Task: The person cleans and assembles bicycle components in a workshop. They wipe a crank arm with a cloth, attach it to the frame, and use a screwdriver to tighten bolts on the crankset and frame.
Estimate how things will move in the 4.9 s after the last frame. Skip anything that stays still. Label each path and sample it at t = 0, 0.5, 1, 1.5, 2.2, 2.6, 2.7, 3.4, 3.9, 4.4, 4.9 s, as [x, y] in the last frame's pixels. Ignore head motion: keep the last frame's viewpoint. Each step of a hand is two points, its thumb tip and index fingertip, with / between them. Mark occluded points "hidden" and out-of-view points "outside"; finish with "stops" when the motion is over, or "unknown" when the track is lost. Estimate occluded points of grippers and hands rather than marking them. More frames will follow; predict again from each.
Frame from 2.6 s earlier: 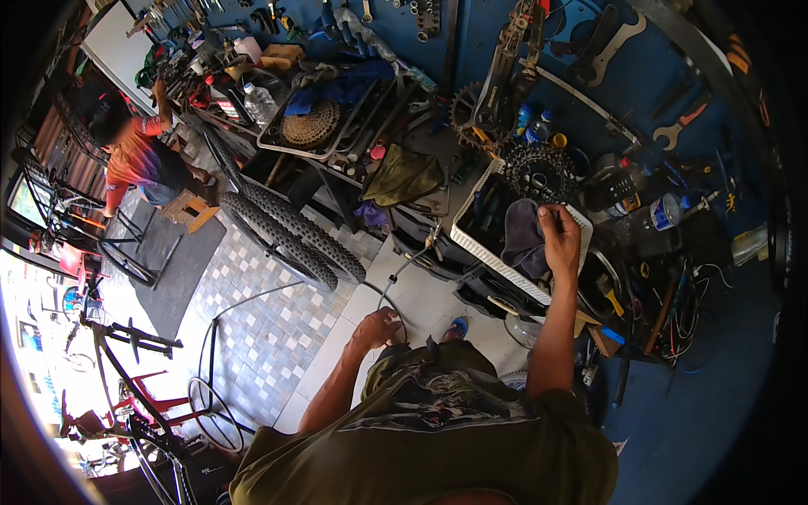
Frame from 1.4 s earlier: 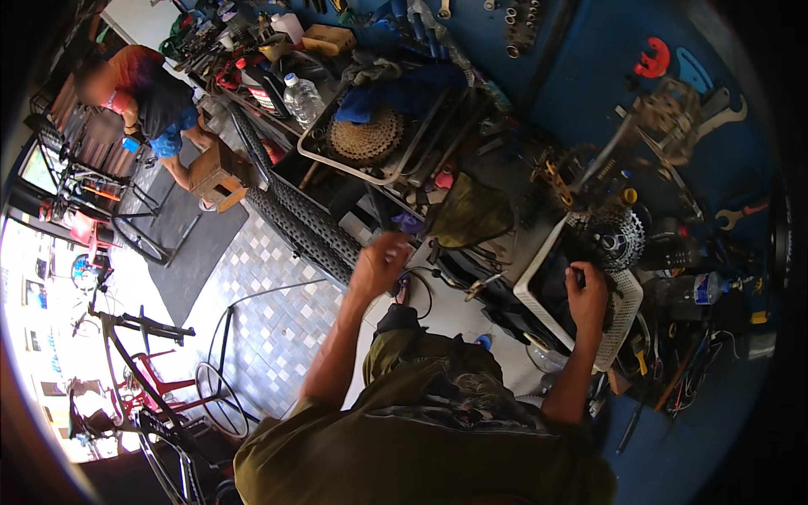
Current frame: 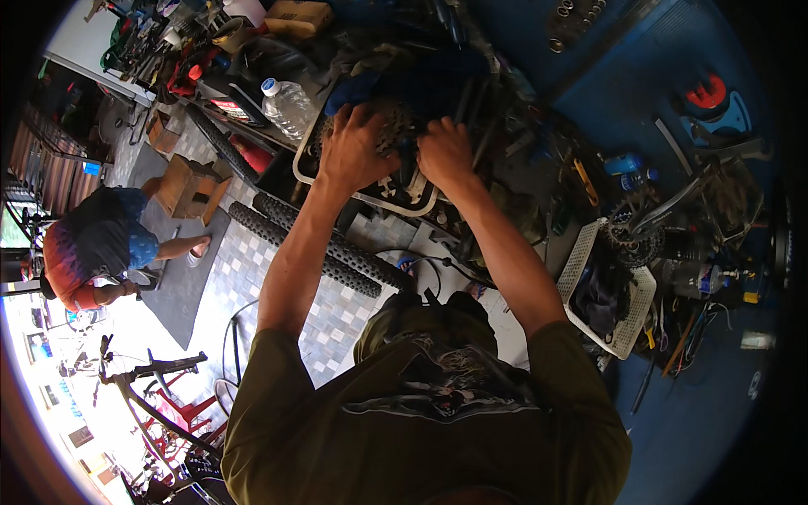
gold bicycle cassette: [376, 130] [379, 125] [377, 125] [382, 130] [374, 125] [380, 135] [381, 135] [382, 100] stops
metal parts tray: [385, 151] [385, 151] [385, 151] [385, 151] [385, 151] [385, 151] [385, 151] [388, 129] [400, 116] [399, 104] [402, 100]
left hand: [389, 153]/[381, 120] [385, 149]/[379, 115] [380, 147]/[377, 112] [382, 151]/[380, 118] [379, 140]/[377, 109] [398, 170]/[387, 135] [407, 194]/[396, 151] [336, 186]/[357, 174] [332, 168]/[351, 157] [329, 145]/[346, 132] [340, 136]/[356, 123]
right hand: [422, 153]/[422, 148] [437, 148]/[432, 147] [423, 184]/[431, 178] [456, 195]/[456, 186] [466, 206]/[465, 199] [468, 208]/[466, 202] [470, 209]/[468, 203] [483, 215]/[480, 208] [482, 214]/[480, 207] [461, 201]/[464, 192] [427, 153]/[430, 140]

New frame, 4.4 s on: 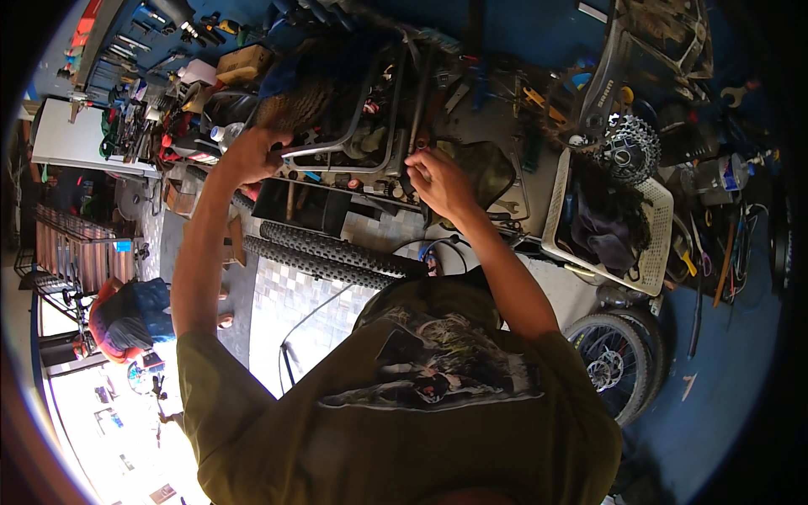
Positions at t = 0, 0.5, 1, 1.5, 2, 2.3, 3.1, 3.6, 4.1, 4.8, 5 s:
left hand: [273, 159]/[285, 144] [279, 149]/[291, 134] [281, 151]/[292, 135] [291, 150]/[296, 139] [293, 152]/[297, 143] [293, 154]/[298, 144] [295, 156]/[302, 145] [294, 154]/[302, 145] [297, 154]/[301, 145] [298, 157]/[303, 146] [310, 170]/[325, 153]
right hand: [410, 170]/[411, 160] [374, 137]/[374, 125] [387, 107]/[395, 86] [345, 168]/[348, 141] [344, 142]/[323, 130] [351, 136]/[332, 124] [351, 140]/[336, 119] [354, 141]/[353, 125] [380, 143]/[393, 137] [399, 121]/[401, 112] [432, 121]/[430, 118]

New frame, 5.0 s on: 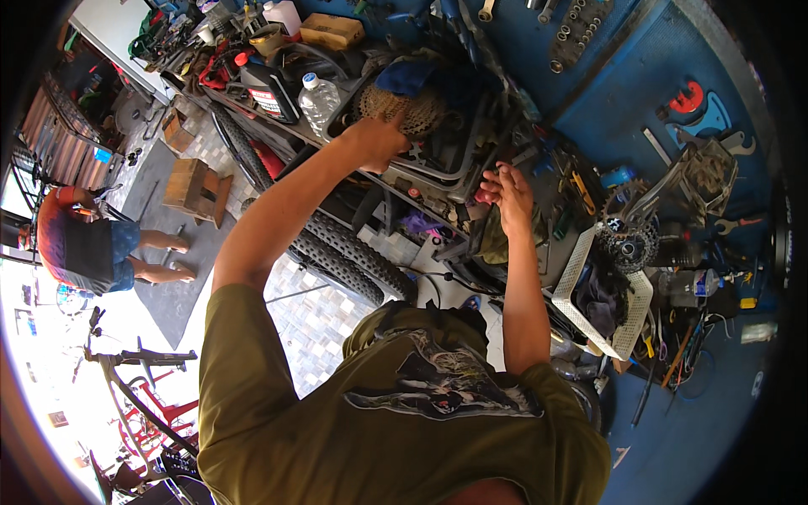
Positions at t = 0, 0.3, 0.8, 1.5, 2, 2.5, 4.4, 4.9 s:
metal parts tray: [417, 120] [433, 110] stops
small black cylindrical socket: [497, 170] [491, 202] [462, 291] outside hidden outside outside outside
left hand: [379, 162]/[399, 153] [383, 179]/[407, 162] [415, 329]/[409, 311] [377, 454]/[369, 451] outside outside outside outside
right hand: [502, 167]/[495, 164] [499, 206]/[489, 194] [480, 295]/[466, 273] outside unknown

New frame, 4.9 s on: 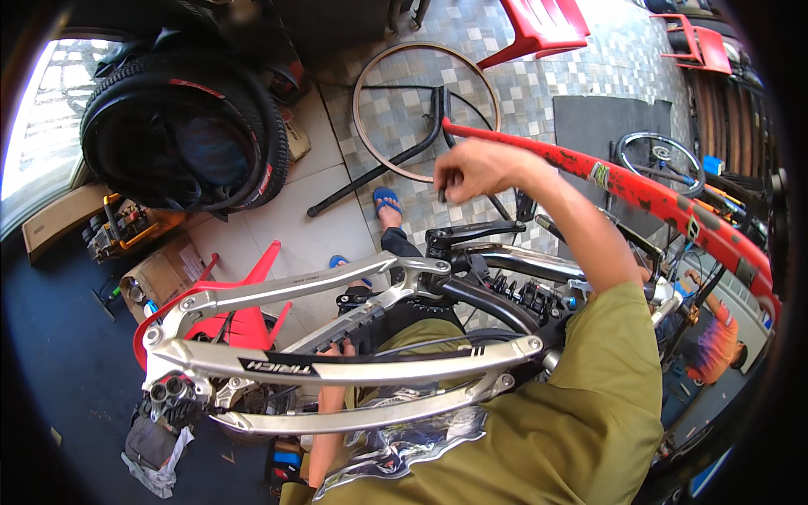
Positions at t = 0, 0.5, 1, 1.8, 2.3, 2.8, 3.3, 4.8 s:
small black cylindrical socket: [444, 192] [284, 241] [446, 448] [360, 481] [360, 485] [366, 494] [380, 497] hidden
left hand: [347, 344]/[338, 336] [322, 350]/[314, 325] [306, 355]/[309, 335] [357, 469]/[362, 466] [381, 473]/[381, 472] [407, 473]/[415, 469] [413, 474]/[416, 471] [337, 398]/[333, 393]
right hand: [453, 198]/[445, 188] [345, 288]/[324, 200] [438, 450]/[446, 442] [361, 480]/[362, 479] [363, 484]/[361, 484] [368, 493]/[366, 494] [382, 496]/[382, 496] [433, 498]/[436, 500]

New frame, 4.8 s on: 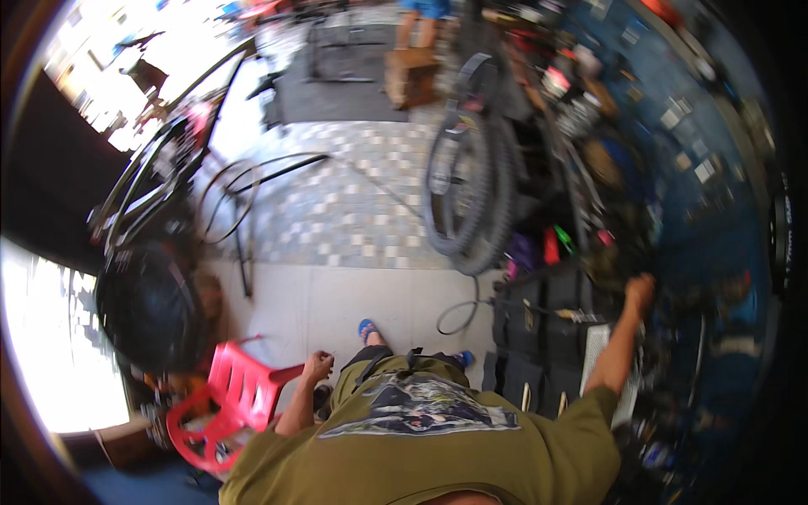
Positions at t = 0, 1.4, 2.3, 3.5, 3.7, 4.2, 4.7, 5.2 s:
long hex key: hidden [97, 131] [122, 183] [134, 184] [124, 192] [130, 191] [137, 188] [139, 170]
left hand: [342, 356]/[341, 359] [110, 234]/[111, 233] [92, 181]/[95, 182] [160, 181]/[156, 181] [170, 167]/[168, 171] [188, 151]/[185, 161] [192, 155]/[190, 167] [195, 154]/[193, 166]
right hand: [648, 280]/[656, 275] [99, 127]/[97, 128] [124, 175]/[126, 180] [130, 180]/[135, 176] [122, 183]/[127, 185] [132, 179]/[135, 175] [137, 176]/[141, 165] [140, 156]/[139, 150]

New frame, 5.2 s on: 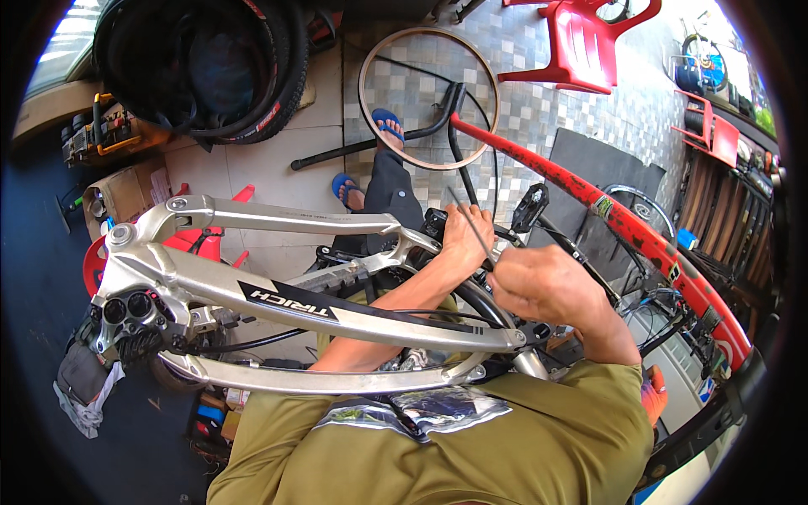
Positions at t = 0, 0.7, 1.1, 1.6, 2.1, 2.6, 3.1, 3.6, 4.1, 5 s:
long hex key: [470, 223] [448, 250] [454, 254] [448, 241] [448, 244] [453, 242] [461, 245] [460, 256] [454, 265] [463, 256]
right hand: [495, 288]/[513, 284] [474, 300]/[483, 292] [462, 283]/[488, 278] [481, 268]/[461, 266] [482, 328]/[439, 265] [480, 326]/[474, 268] [483, 277]/[498, 280] [493, 268]/[482, 255] [480, 310]/[494, 281] [482, 299]/[499, 296]

